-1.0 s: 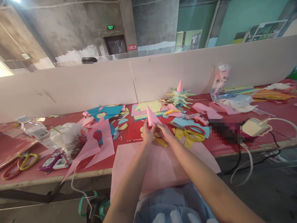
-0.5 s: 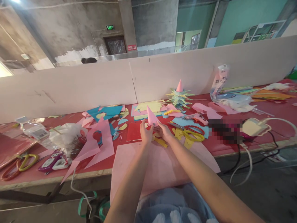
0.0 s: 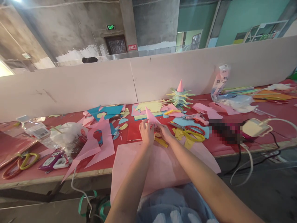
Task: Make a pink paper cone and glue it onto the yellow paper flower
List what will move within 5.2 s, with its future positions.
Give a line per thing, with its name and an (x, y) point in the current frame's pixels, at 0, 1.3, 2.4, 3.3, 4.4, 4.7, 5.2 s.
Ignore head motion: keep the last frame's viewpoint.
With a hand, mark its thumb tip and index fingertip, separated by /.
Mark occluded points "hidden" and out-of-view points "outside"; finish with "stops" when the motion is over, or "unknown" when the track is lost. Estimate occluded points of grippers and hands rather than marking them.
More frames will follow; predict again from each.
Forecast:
left hand: (152, 126)/(153, 124) (154, 126)/(156, 125) (153, 125)/(154, 124) (155, 124)/(148, 119) (154, 125)/(151, 121) (153, 124)/(149, 120) (155, 124)/(153, 125)

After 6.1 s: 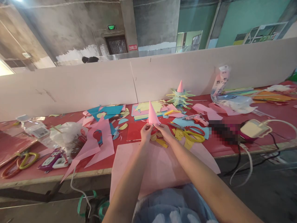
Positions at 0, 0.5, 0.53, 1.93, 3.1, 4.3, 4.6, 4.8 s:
right hand: (155, 125)/(154, 126) (155, 124)/(155, 127) (156, 124)/(155, 127) (160, 120)/(155, 126) (157, 123)/(156, 124) stops

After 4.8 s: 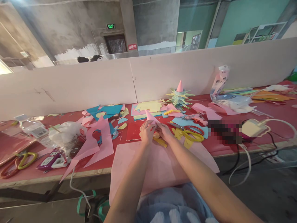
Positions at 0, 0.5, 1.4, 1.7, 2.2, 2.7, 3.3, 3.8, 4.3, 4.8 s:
left hand: (154, 126)/(157, 125) (153, 125)/(154, 124) (153, 125)/(151, 119) (153, 124)/(150, 118) (154, 125)/(146, 118) (154, 125)/(146, 118) (154, 125)/(146, 118) (154, 125)/(146, 118) (153, 123)/(148, 118) (151, 123)/(151, 122)

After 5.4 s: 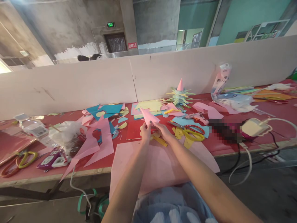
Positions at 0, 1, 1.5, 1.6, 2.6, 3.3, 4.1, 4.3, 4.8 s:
left hand: (151, 121)/(152, 123) (156, 126)/(158, 121) (155, 126)/(157, 122) (155, 126)/(158, 123) (151, 123)/(151, 118) (155, 126)/(156, 122) (153, 125)/(155, 125) (153, 125)/(155, 124) (152, 123)/(153, 123)
right hand: (155, 123)/(150, 124) (158, 121)/(157, 122) (158, 121)/(157, 122) (158, 121)/(157, 122) (155, 123)/(155, 124) stops

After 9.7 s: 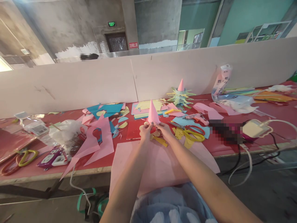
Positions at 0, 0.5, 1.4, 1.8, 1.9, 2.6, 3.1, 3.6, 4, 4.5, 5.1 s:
right hand: (155, 124)/(155, 125) (155, 123)/(156, 126) (156, 122)/(155, 124) (161, 118)/(157, 123) (160, 119)/(157, 123) (158, 122)/(156, 124) stops

